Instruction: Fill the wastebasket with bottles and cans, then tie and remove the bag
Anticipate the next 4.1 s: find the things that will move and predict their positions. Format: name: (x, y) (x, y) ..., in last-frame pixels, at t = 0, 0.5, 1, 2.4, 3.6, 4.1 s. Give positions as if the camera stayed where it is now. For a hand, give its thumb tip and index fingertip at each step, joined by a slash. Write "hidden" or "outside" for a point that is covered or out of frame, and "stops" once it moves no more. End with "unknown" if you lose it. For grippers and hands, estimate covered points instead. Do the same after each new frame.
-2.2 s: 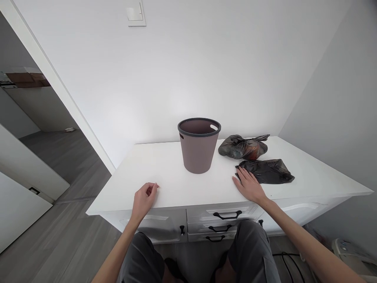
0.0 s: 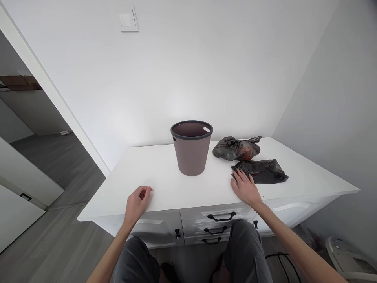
empty black bin liner: (261, 171) (261, 171) (260, 171) (204, 235) (190, 202) (182, 208)
left hand: (151, 188)/(152, 193) (152, 184)/(152, 189) (151, 183)/(151, 188) (176, 218)/(187, 213) (160, 178)/(175, 179) (141, 198)/(169, 195)
right hand: (233, 180)/(234, 172) (233, 178)/(234, 170) (249, 170)/(245, 160) outside (250, 227)/(237, 202) (191, 256)/(191, 251)

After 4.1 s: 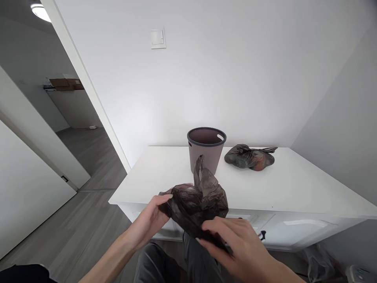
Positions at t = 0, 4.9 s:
empty black bin liner: (196, 203) (223, 157)
left hand: (170, 190)/(188, 190) (174, 128)/(172, 120)

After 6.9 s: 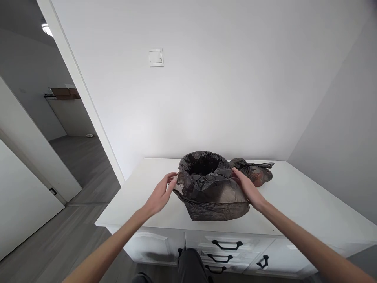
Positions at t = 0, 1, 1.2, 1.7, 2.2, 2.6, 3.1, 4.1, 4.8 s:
mauve wastebasket with dark rim: (204, 179) (204, 179) (204, 184) (251, 193) (294, 195) (312, 196) stops
empty black bin liner: (210, 187) (200, 191) (199, 190) (248, 197) (293, 198) (310, 198) stops
black bag of bottles and cans: (253, 172) (253, 172) (253, 172) (253, 172) (253, 172) (253, 172) (253, 172) (253, 172) (234, 163)
left hand: (175, 181)/(178, 175) (163, 208)/(162, 195) (162, 206)/(160, 195) (160, 207)/(160, 196) (160, 207)/(160, 197) (162, 206)/(163, 194) (165, 199)/(165, 188) stops
right hand: (236, 173)/(229, 172) (223, 198)/(217, 182) (208, 193)/(208, 189) (266, 210)/(262, 201) (316, 212)/(314, 194) (231, 220)/(225, 211) (217, 205)/(215, 194) (212, 201)/(210, 189) (231, 178)/(232, 170)

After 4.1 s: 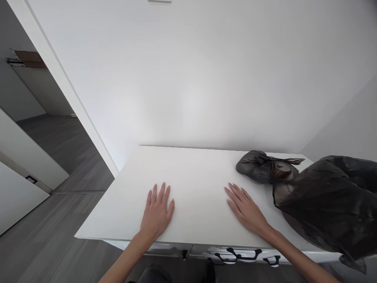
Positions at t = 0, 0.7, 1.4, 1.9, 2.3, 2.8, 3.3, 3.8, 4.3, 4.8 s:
black bag of bottles and cans: (265, 167) (267, 164) (269, 165) (260, 167) (255, 171) (247, 173) (235, 187) (237, 203) (238, 203) (248, 210)
right hand: (229, 204)/(225, 188) (252, 175)/(252, 164) (256, 169)/(259, 160) (242, 185)/(243, 171) (225, 211)/(218, 196) (254, 180)/(248, 172) (245, 188)/(239, 181) (240, 209)/(235, 199) (278, 230)/(272, 217) (309, 233)/(305, 217)

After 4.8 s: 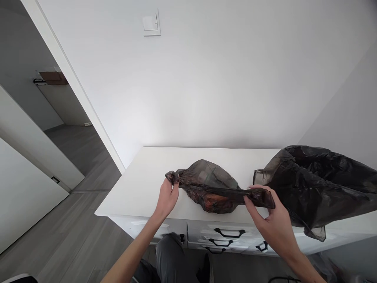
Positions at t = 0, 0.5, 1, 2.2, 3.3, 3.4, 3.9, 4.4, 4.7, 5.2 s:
black bag of bottles and cans: (212, 186) (211, 187) (202, 188) (214, 193) (213, 196) (212, 196) (212, 196) (215, 197) (218, 195) (217, 191)
orange soda can: hidden hidden hidden (224, 200) (144, 177) (144, 175) (144, 170) stops
left hand: (177, 177)/(178, 184) (176, 187)/(178, 173) (167, 190)/(164, 174) (221, 211)/(219, 194) (151, 177)/(140, 170) (150, 174)/(139, 168) (151, 184)/(136, 177) (149, 185)/(137, 180) stops
right hand: (247, 197)/(249, 189) (197, 211)/(177, 196) (204, 193)/(208, 169) (237, 211)/(232, 196) (220, 207)/(220, 205) (219, 207)/(221, 207) (218, 203)/(224, 212) (222, 201)/(225, 200) (229, 199)/(235, 196) (230, 196)/(233, 188)

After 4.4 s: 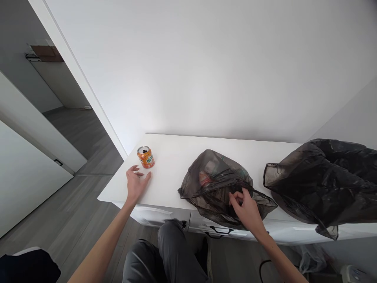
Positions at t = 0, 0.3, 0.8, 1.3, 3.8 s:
clear bottle with teal cap and white label: hidden hidden (237, 184) hidden (136, 157)
left hand: (151, 172)/(138, 167) (150, 173)/(140, 168) (149, 173)/(141, 169) (149, 173)/(143, 170) (151, 170)/(131, 160)
right hand: (230, 193)/(233, 192) (236, 191)/(242, 188) (237, 187)/(241, 180) (243, 191)/(244, 187) (241, 177)/(238, 178)

